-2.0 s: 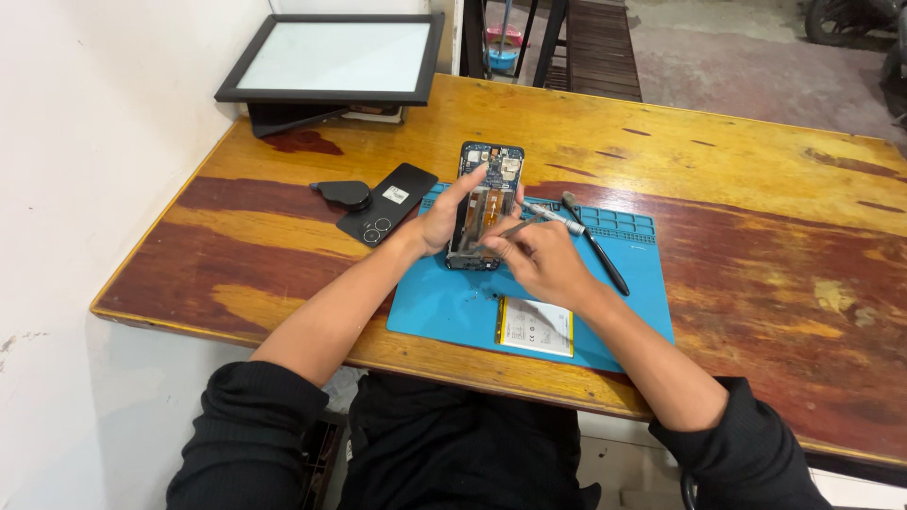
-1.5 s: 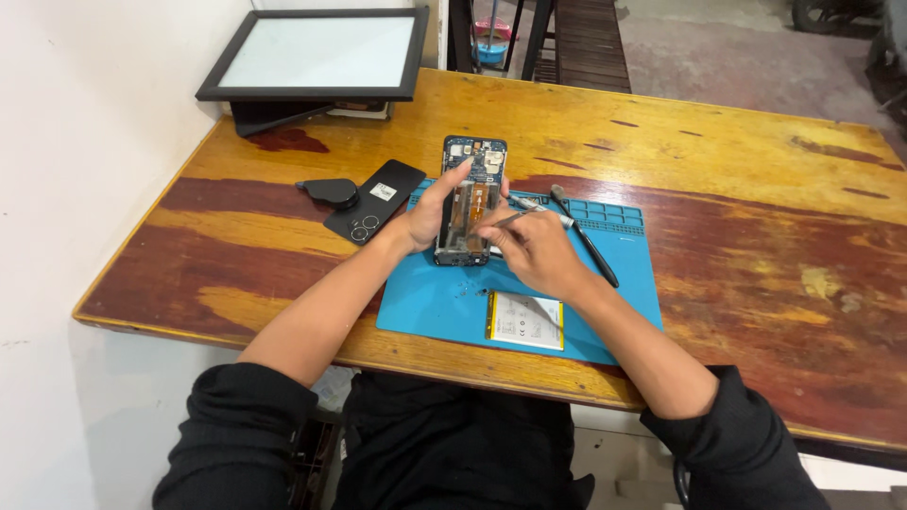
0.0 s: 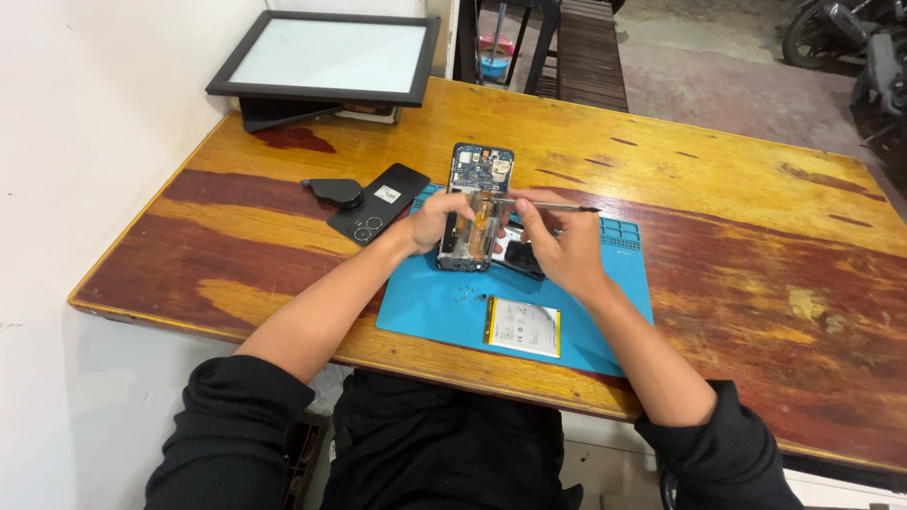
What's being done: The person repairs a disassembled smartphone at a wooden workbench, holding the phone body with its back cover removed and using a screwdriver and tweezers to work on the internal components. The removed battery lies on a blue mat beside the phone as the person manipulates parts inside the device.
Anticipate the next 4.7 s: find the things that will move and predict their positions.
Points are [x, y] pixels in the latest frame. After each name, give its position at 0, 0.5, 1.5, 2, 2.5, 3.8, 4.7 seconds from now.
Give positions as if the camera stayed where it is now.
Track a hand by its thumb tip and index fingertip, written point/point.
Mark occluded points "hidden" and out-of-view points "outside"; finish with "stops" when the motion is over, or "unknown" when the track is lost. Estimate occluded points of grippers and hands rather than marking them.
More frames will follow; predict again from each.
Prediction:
left hand: [468, 209]/[508, 198] [462, 214]/[508, 199] [467, 210]/[508, 202] [471, 209]/[512, 204] [470, 210]/[507, 203] [474, 214]/[508, 211] [462, 220]/[498, 222]

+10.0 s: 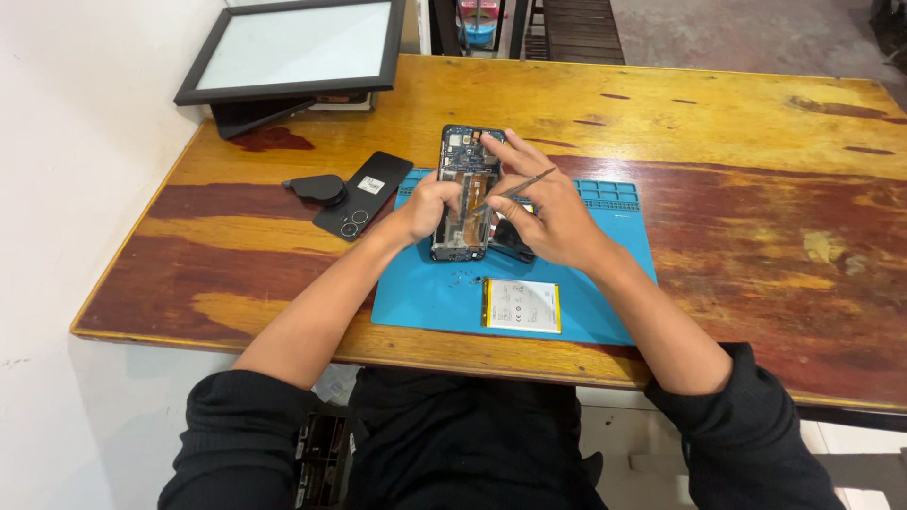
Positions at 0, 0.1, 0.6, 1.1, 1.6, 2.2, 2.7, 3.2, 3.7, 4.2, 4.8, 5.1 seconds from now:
left hand: [457, 195]/[494, 182] [457, 194]/[493, 178] [451, 197]/[485, 197] [456, 197]/[490, 190] [450, 196]/[476, 191] [450, 192]/[466, 202] [452, 190]/[466, 204] [449, 194]/[466, 202] [445, 197]/[472, 202] [446, 197]/[470, 203] [451, 191]/[468, 199] [449, 196]/[482, 199]

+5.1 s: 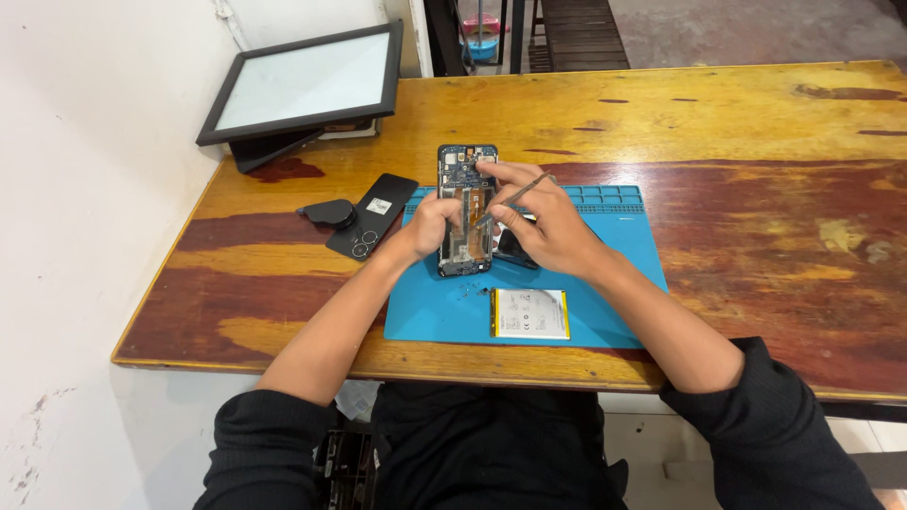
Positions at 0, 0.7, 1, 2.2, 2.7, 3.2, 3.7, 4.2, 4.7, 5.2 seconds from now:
thin metal pry tool: [509, 201] [503, 204] [502, 205] [505, 214] [502, 218] [496, 222] [504, 211] [500, 216] [505, 205] [505, 208]
left hand: [459, 211]/[491, 211] [453, 212]/[474, 216] [455, 209]/[466, 218] [461, 205]/[476, 209] [458, 208]/[473, 215] [456, 211]/[471, 221] [459, 209]/[467, 220] stops
right hand: [495, 213]/[495, 212] [488, 219]/[486, 220] [487, 224]/[485, 225] [489, 234]/[485, 231] [488, 237]/[484, 234] [482, 245]/[480, 242] [489, 232]/[489, 231] [490, 236]/[488, 234] [490, 225]/[490, 227] [489, 226]/[491, 226]

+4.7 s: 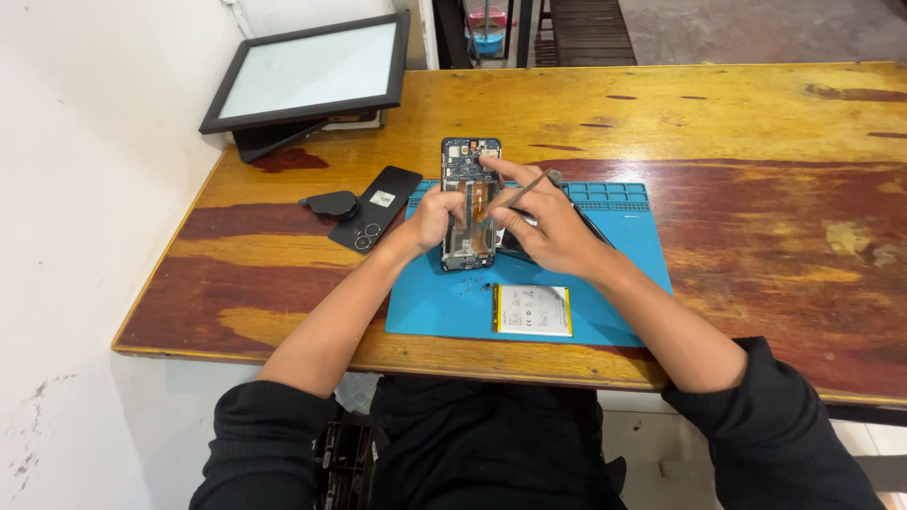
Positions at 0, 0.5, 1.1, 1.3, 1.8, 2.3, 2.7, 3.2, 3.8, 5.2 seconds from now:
thin metal pry tool: [510, 200] [510, 203] [509, 202] [499, 213] [500, 207] [485, 223] [496, 215] [495, 219] [494, 218] [566, 166]
left hand: [463, 203]/[471, 213] [464, 201]/[468, 211] [466, 201]/[473, 210] [456, 206]/[479, 205] [455, 204]/[469, 214] [451, 204]/[460, 215] [459, 200]/[468, 213] [460, 199]/[474, 211] [459, 202]/[469, 214] [457, 157]/[505, 184]
right hand: [494, 220]/[494, 222] [493, 221]/[495, 221] [489, 224]/[489, 224] [486, 237]/[484, 233] [481, 230]/[479, 230] [471, 244]/[470, 242] [477, 235]/[476, 235] [481, 234]/[481, 234] [480, 236]/[480, 235] [543, 171]/[529, 179]

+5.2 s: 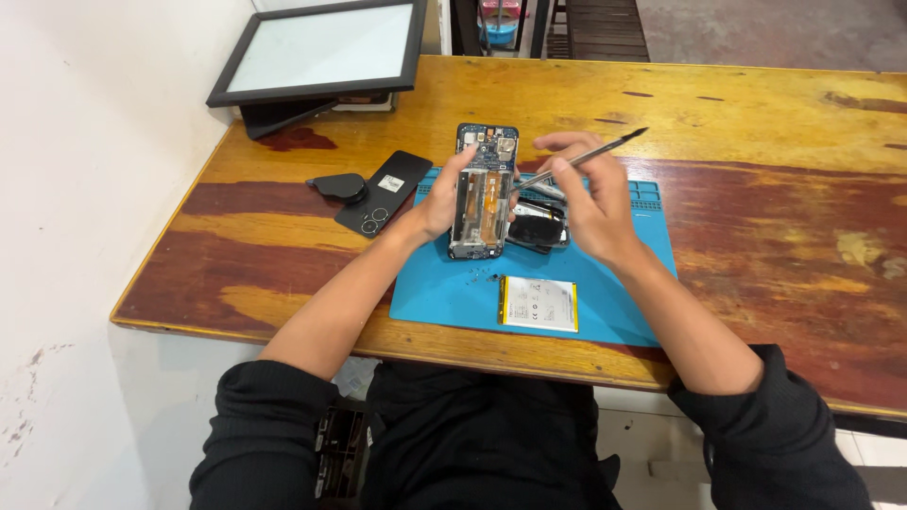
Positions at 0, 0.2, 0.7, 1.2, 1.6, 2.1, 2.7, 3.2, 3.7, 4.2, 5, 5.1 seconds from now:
thin metal pry tool: [580, 160] [577, 159] [505, 229] [496, 239] [492, 248] [492, 241] [498, 239] [510, 232] [551, 199] [538, 225] [513, 222] [514, 222]
left hand: [469, 146]/[514, 176] [462, 136]/[518, 175] [467, 142]/[514, 171] [480, 183]/[511, 167] [467, 183]/[506, 163] [470, 180]/[506, 164] [465, 187]/[504, 168] [467, 186]/[498, 182] [471, 185]/[508, 175] stops
right hand: [556, 164]/[541, 172] [560, 162]/[540, 165] [500, 231]/[477, 198] [493, 239]/[472, 202] [478, 245]/[473, 193] [482, 234]/[475, 185] [478, 234]/[473, 183] [484, 225]/[480, 167] [529, 182]/[522, 168] [512, 209]/[503, 191] [503, 211]/[497, 220] [505, 209]/[497, 219]

